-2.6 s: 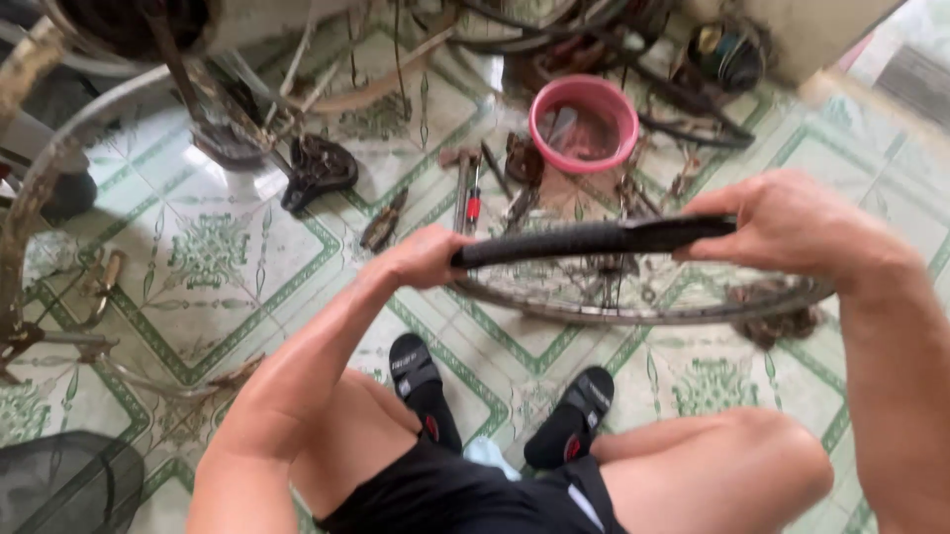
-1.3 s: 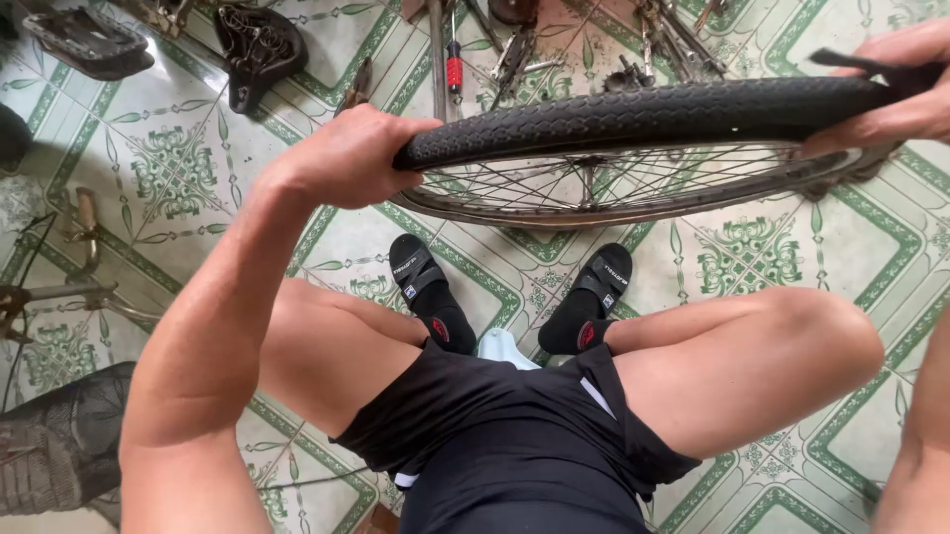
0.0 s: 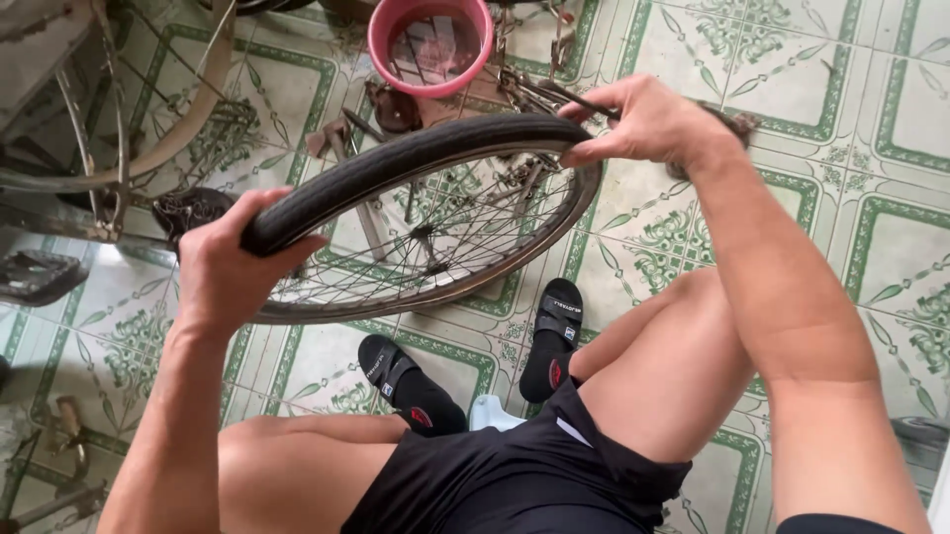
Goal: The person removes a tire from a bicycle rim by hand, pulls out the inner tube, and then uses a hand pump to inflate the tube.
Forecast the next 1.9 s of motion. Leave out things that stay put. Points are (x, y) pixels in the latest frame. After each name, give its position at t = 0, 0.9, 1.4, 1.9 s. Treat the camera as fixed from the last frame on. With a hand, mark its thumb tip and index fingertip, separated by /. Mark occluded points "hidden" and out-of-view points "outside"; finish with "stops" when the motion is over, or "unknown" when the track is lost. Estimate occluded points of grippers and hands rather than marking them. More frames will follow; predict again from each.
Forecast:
bicycle wheel with black tire: (425, 230) (426, 238) (374, 244) (359, 247)
thin flat black tire lever: (585, 102) (482, 165) (465, 170) (494, 153)
left hand: (322, 240)/(284, 192) (305, 259)/(256, 178) (305, 216)/(245, 156) (278, 229)/(202, 163)
right hand: (569, 167)/(558, 125) (491, 207)/(476, 163) (473, 205)/(458, 164) (479, 183)/(471, 140)

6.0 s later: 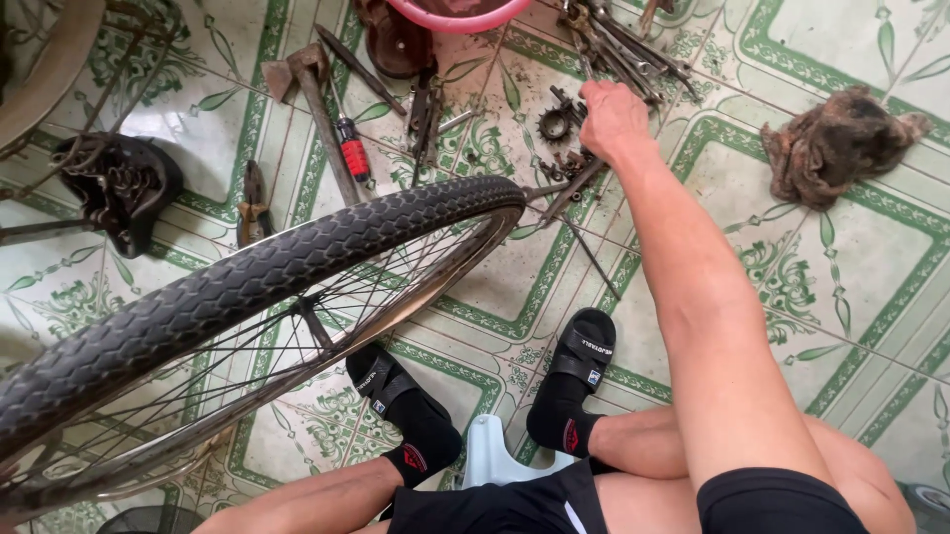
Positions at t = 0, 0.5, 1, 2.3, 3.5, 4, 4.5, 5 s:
bicycle wheel with black tire: hidden (212, 342) (123, 444) (76, 495) (68, 506) (85, 482) (126, 450) (223, 390)
right hand: (594, 115)/(586, 100) (608, 87)/(609, 73) unknown

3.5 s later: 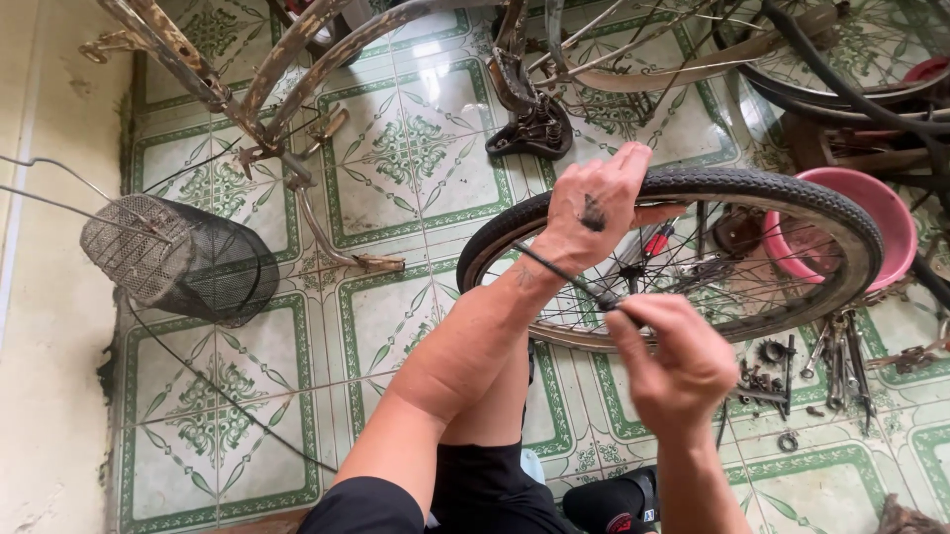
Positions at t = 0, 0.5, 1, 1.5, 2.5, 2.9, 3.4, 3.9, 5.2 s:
bicycle wheel with black tire: (653, 264) (671, 267) (720, 285) (723, 309) (676, 276) (663, 280) (650, 270) (651, 275) (672, 271)
greasy black wheel axle: (582, 286) (547, 292) (499, 297) (521, 261) (712, 249) (737, 264) (719, 250) (801, 303) (732, 394)
left hand: (680, 214)/(643, 158) (682, 212)/(645, 156) (693, 224)/(669, 161) (694, 241)/(670, 169) (670, 204)/(632, 168) (656, 194)/(612, 177) (667, 208)/(619, 185) (658, 204)/(609, 182) (638, 182)/(597, 165)
right hand: (619, 309)/(629, 295) (574, 311)/(591, 320) (559, 327)/(577, 344) (608, 323)/(618, 349) (830, 303)/(780, 318) (847, 320)/(792, 341) (808, 295)/(759, 319) (908, 349)/(838, 361) (736, 461)/(714, 458)

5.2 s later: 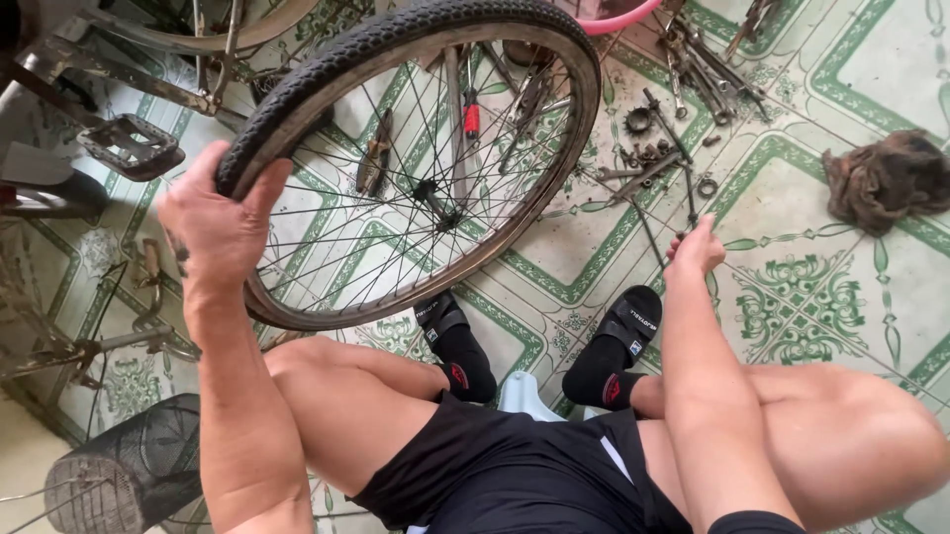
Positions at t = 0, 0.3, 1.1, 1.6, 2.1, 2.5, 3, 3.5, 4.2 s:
bicycle wheel with black tire: (427, 181) (427, 191) (494, 219) (509, 175) (474, 184) (425, 155) (441, 125) (444, 178) (500, 168)
greasy black wheel axle: (675, 148) (679, 118) (679, 118) (679, 118) (679, 118) (679, 118) (679, 118) (679, 118) hidden
left hand: (290, 158)/(254, 173) (313, 162)/(264, 154) (482, 120)/(433, 81) (523, 99)/(472, 52) (421, 124)/(382, 99) (259, 242)/(241, 223) (260, 270)/(333, 237) (262, 272)/(316, 221) (372, 276)/(367, 234)
right hand: (708, 215)/(690, 227) (644, 226)/(660, 213) (523, 279)/(522, 287) (509, 281)/(505, 285) (520, 277)/(506, 289) (621, 196)/(616, 213) (857, 97)/(825, 116) outside/(925, 200) outside

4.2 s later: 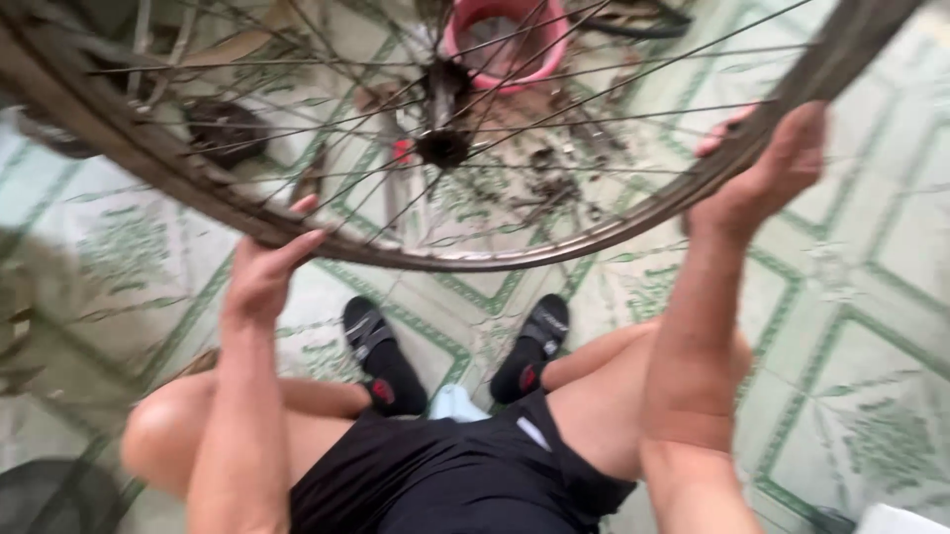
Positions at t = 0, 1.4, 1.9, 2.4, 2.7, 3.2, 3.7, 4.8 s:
bicycle wheel with black tire: (442, 111) (426, 155) (441, 168) (409, 113) (445, 151) (437, 211) (437, 220) (434, 203)
left hand: (317, 237)/(310, 203) (84, 224)/(190, 182) (165, 203)/(194, 176) (184, 207)/(227, 208) (265, 218)/(287, 234) (309, 263)/(317, 282) (329, 280)/(335, 298) (338, 177)/(318, 162)

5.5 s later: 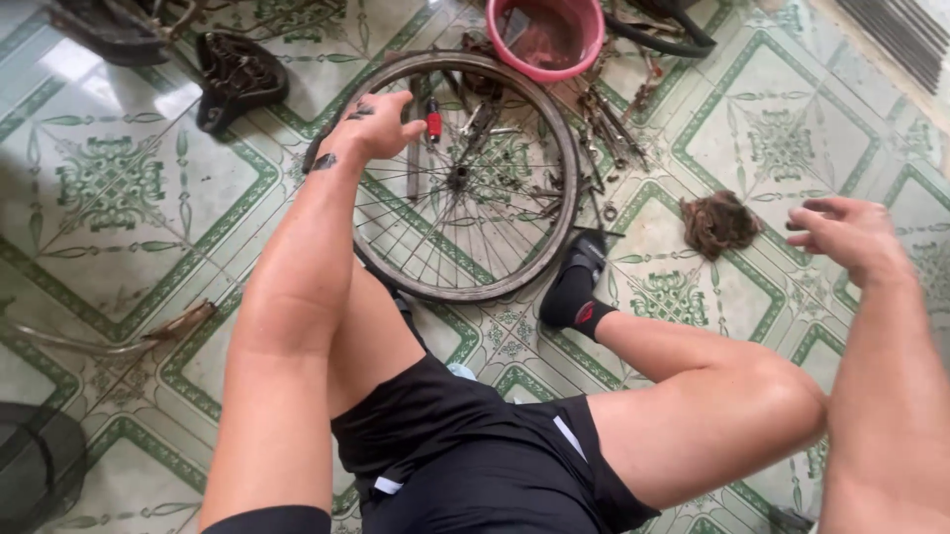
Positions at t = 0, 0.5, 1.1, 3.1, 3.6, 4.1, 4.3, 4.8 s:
black rubber inner tube: (665, 33) (665, 33) (665, 33) hidden (744, 60) (509, 20) outside (431, 35)
left hand: (423, 130)/(405, 97) (369, 123)/(349, 100) (427, 212)/(428, 178) outside outside unknown
right hand: (792, 217)/(798, 211) (693, 131)/(700, 124) outside unknown

